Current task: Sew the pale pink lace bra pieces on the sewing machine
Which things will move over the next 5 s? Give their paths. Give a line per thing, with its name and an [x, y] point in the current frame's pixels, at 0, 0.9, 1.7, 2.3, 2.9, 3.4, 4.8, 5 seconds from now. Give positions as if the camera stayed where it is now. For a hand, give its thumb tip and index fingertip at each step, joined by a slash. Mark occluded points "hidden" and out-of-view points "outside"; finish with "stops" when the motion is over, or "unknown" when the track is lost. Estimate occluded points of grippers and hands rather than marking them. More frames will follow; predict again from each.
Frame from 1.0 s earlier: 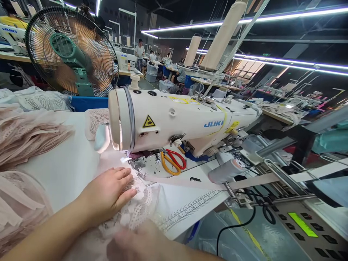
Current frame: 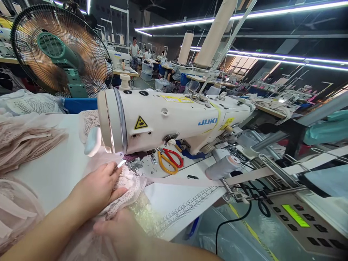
pale pink lace bra piece with mesh wings: [122, 197] [97, 221] [99, 213] [95, 206] [94, 202] [89, 184] [110, 196] [112, 198]
left hand: [125, 186]/[121, 168] [111, 204]/[123, 201] [117, 190]/[130, 188] [116, 178]/[126, 177] [109, 168]/[121, 167] [122, 206]/[122, 204] [110, 181]/[120, 174] [108, 182]/[120, 172]

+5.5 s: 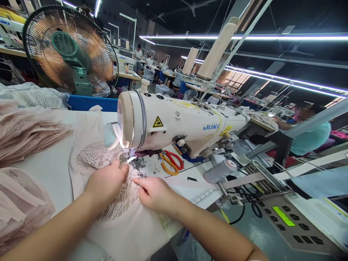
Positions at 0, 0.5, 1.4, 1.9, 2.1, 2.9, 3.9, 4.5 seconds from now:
pale pink lace bra piece with mesh wings: [119, 192] [119, 192] [121, 183] [120, 179] [120, 178] [115, 169] [110, 165] [111, 159]
left hand: [113, 176]/[120, 176] [118, 176]/[124, 175] [122, 203]/[123, 167] [119, 198]/[121, 163] [118, 196]/[120, 162] [115, 181]/[114, 153] [120, 205]/[128, 193] [116, 183]/[118, 181]
right hand: [142, 190]/[132, 188] [140, 187]/[131, 181] [141, 185]/[137, 179] [147, 190]/[135, 179] [147, 191]/[136, 180] [148, 194]/[134, 172] [160, 204]/[151, 203] [160, 204]/[146, 200]

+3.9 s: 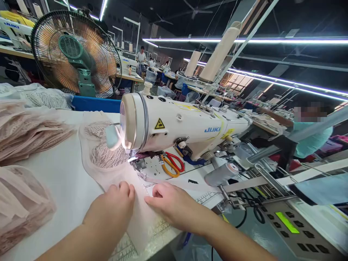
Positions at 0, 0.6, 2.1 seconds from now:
pale pink lace bra piece with mesh wings: [111, 165] [113, 159] [104, 144]
left hand: [121, 205]/[128, 193] [117, 184]/[119, 182] [126, 182]/[131, 173]
right hand: [161, 206]/[151, 204] [160, 205]/[146, 201] [146, 195]/[135, 171]

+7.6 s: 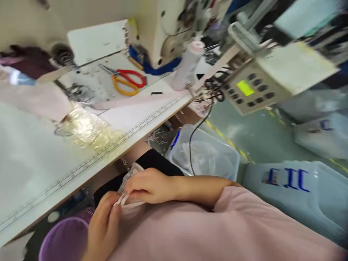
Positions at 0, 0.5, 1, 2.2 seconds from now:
pale pink lace bra piece: [130, 187] [126, 191] [121, 190] [124, 193]
left hand: [118, 204]/[126, 199] [113, 204]/[123, 202] [111, 205]/[116, 200] [106, 214]/[105, 208]
right hand: [125, 199]/[126, 198] [123, 200]/[129, 201] [128, 205]/[132, 197] [139, 177]/[150, 180]

